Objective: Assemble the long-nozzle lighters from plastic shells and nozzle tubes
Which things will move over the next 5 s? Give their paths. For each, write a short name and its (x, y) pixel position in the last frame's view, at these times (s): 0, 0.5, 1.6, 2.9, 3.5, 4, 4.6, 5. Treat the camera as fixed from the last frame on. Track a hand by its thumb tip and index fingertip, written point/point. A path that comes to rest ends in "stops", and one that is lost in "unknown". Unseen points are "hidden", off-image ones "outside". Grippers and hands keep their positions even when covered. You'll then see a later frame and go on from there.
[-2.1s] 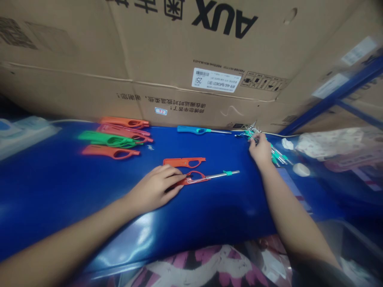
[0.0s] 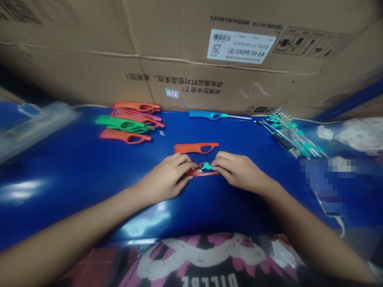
left hand: (192, 175)/(198, 169) (193, 178)/(200, 170) (193, 178)/(205, 171) (196, 175)/(196, 176) (200, 182)/(199, 183) (203, 189)/(201, 182) (202, 186)/(204, 187) (199, 186)/(201, 183)
right hand: (215, 168)/(212, 170) (212, 174)/(211, 177) (212, 175)/(212, 175) (211, 175)/(209, 175) (211, 175)/(211, 175) stops

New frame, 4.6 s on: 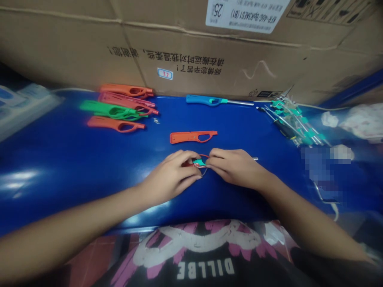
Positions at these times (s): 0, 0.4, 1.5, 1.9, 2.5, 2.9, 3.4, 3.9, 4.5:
left hand: (199, 176)/(202, 177) (195, 176)/(199, 173) (195, 172)/(201, 168) (190, 174)/(199, 167) (191, 172)/(201, 168) (192, 169)/(196, 165) (192, 168)/(195, 162) stops
right hand: (209, 165)/(209, 167) (210, 165)/(209, 168) (214, 162)/(211, 158) (213, 164)/(209, 165) (209, 166)/(206, 166) (209, 165)/(205, 167) (208, 165)/(206, 169) (290, 128)/(289, 125) (292, 141)/(296, 143)

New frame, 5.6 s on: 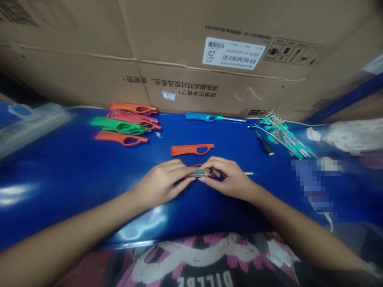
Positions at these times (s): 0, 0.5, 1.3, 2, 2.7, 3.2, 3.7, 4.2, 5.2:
silver metal clipper: (200, 174) (198, 179) (181, 175) (185, 173) stops
left hand: (193, 181)/(200, 173) (192, 184)/(200, 177) (183, 180)/(188, 178) (188, 177)/(190, 174) stops
right hand: (202, 178)/(201, 174) (202, 189)/(200, 180) (199, 178)/(197, 177) (202, 172)/(201, 174) stops

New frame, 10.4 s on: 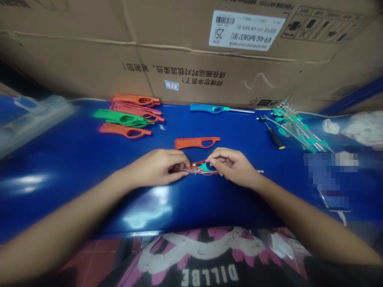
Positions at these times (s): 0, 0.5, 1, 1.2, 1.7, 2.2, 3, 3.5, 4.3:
orange shell cover half: (196, 143) (196, 143) (196, 143) (196, 143) (196, 143) (196, 143) (196, 143) (196, 143) (204, 147)
left hand: (186, 174)/(191, 171) (186, 172)/(192, 172) (187, 172)/(191, 173) (185, 172)/(189, 173) (190, 175)/(198, 171) (194, 177)/(204, 174) (193, 174)/(203, 172) stops
right hand: (209, 161)/(209, 165) (210, 167)/(201, 167) (207, 180)/(194, 171) (208, 177)/(195, 168) (212, 170)/(210, 171) (212, 171)/(209, 172) (213, 170)/(210, 172) (220, 167)/(218, 169) (221, 152)/(219, 152)

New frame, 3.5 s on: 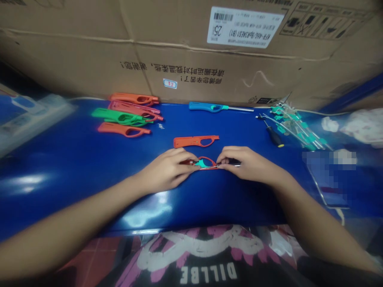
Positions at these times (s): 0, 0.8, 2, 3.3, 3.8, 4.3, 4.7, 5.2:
orange lighter shell with nozzle tube: (203, 166) (205, 164) (199, 167) (200, 161) (202, 156) (202, 156) (198, 162) (199, 167)
orange shell cover half: (196, 141) (203, 146) (195, 163) (197, 159) (199, 153) (197, 153) (194, 158) (195, 164)
small green trigger: (201, 163) (202, 163) (204, 163) hidden hidden (205, 155) hidden hidden
left hand: (192, 172)/(201, 170) (193, 172)/(203, 169) (185, 172)/(188, 163) (189, 166)/(187, 161) (185, 160)/(185, 156) (186, 149)/(191, 151) (193, 166)/(195, 158) (195, 173)/(197, 165)
right hand: (219, 166)/(217, 167) (220, 151)/(218, 151) (208, 171)/(201, 158) (212, 162)/(211, 157) (216, 158)/(217, 153) (209, 161)/(208, 150) (207, 164)/(204, 155) (208, 168)/(201, 165)

